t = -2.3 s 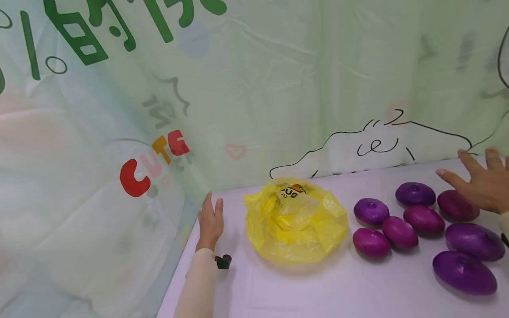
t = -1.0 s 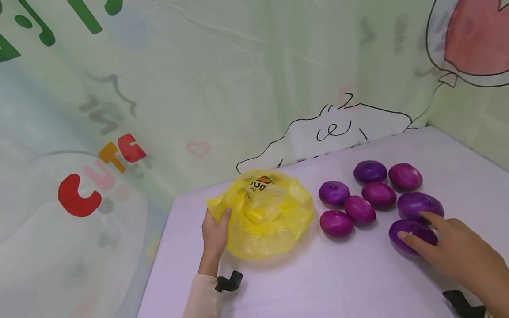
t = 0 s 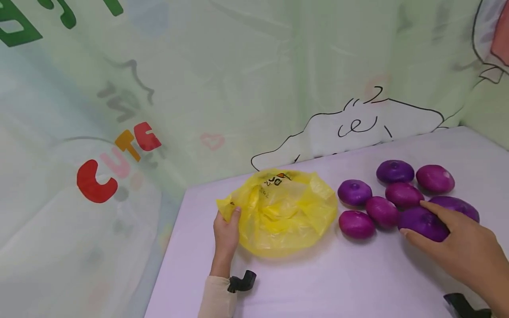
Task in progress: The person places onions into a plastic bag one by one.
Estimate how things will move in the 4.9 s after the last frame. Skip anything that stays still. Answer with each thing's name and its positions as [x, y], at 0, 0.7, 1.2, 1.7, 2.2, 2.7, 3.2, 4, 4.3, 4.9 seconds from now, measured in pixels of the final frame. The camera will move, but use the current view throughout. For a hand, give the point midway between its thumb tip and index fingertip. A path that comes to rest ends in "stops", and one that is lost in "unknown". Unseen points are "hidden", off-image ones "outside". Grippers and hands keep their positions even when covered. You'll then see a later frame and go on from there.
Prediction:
purple onion: [423, 224] [387, 194] [361, 184] [339, 180] [319, 184] [300, 193] [293, 205] [293, 213] stops
right hand: [425, 215] [387, 187] [360, 176] [339, 174] [320, 178] [301, 188] [295, 200] [294, 209] [294, 211] [295, 213]

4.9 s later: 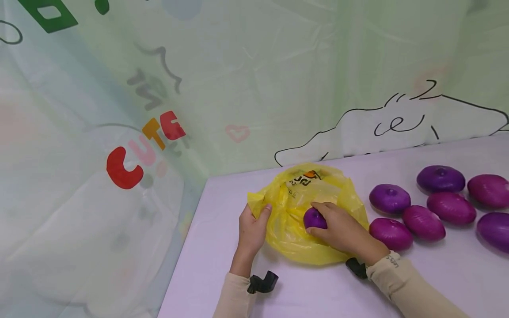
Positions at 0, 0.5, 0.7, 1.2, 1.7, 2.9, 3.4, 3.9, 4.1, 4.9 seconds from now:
purple onion: [495, 231] [495, 231] [495, 231] [495, 231] [495, 231] [505, 232] [503, 230] [507, 225] [506, 223] [493, 209]
right hand: [321, 216] [321, 213] [322, 209] [358, 189] [445, 182] [503, 225] [507, 225] outside [508, 212] [490, 199]

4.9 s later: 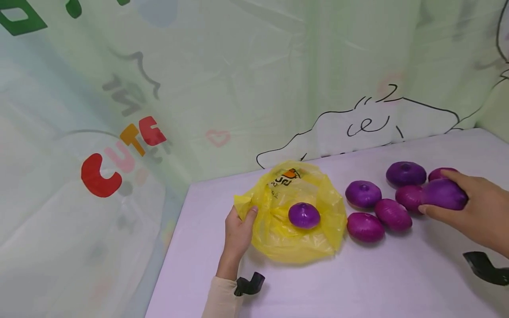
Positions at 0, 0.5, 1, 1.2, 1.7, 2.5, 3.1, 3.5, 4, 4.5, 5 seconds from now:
purple onion: [444, 195] [426, 188] [410, 183] [402, 181] [383, 182] [354, 184] [327, 189] [313, 195] [299, 205] [294, 212] [290, 217]
right hand: [444, 188] [428, 183] [412, 179] [402, 178] [383, 179] [353, 180] [328, 187] [313, 192] [301, 204] [297, 211] [293, 216]

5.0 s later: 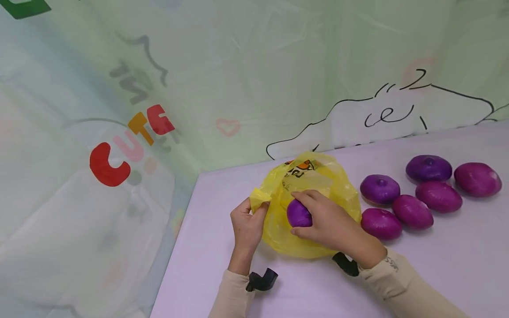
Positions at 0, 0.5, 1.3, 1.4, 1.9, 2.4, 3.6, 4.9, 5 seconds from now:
purple onion: [301, 214] [299, 217] [296, 224] [295, 225] [299, 231] [310, 233] stops
right hand: [303, 211] [301, 215] [299, 224] [299, 225] [299, 225] [305, 212] [376, 210] [380, 216] [380, 214]

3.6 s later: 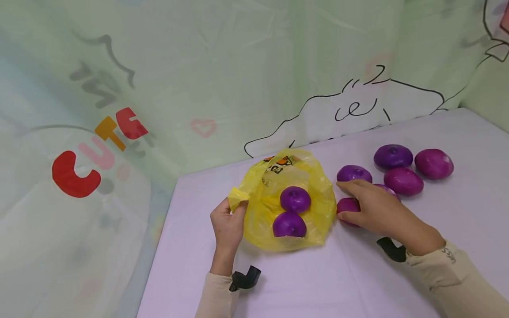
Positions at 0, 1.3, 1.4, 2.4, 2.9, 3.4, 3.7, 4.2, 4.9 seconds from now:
magenta onion: [350, 210] [351, 206] [352, 204] [350, 200] [348, 200] [345, 199] [342, 198] [334, 197] [326, 195]
right hand: [349, 199] [353, 205] [353, 202] [351, 199] [349, 198] [345, 198] [342, 197] [334, 196] [325, 195]

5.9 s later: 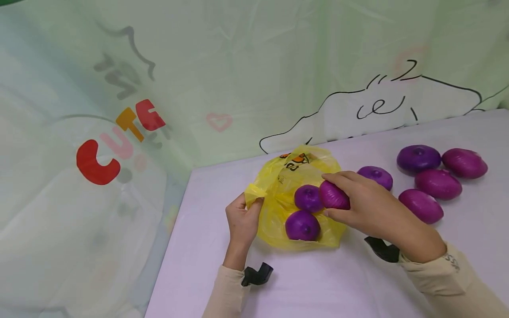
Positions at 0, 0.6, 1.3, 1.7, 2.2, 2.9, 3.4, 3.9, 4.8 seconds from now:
magenta onion: [335, 196] [326, 196] [309, 198] [298, 198] [287, 199] [278, 202] [274, 205] [272, 206] [271, 209]
right hand: [333, 195] [325, 195] [311, 197] [301, 198] [291, 197] [283, 204] [281, 206] stops

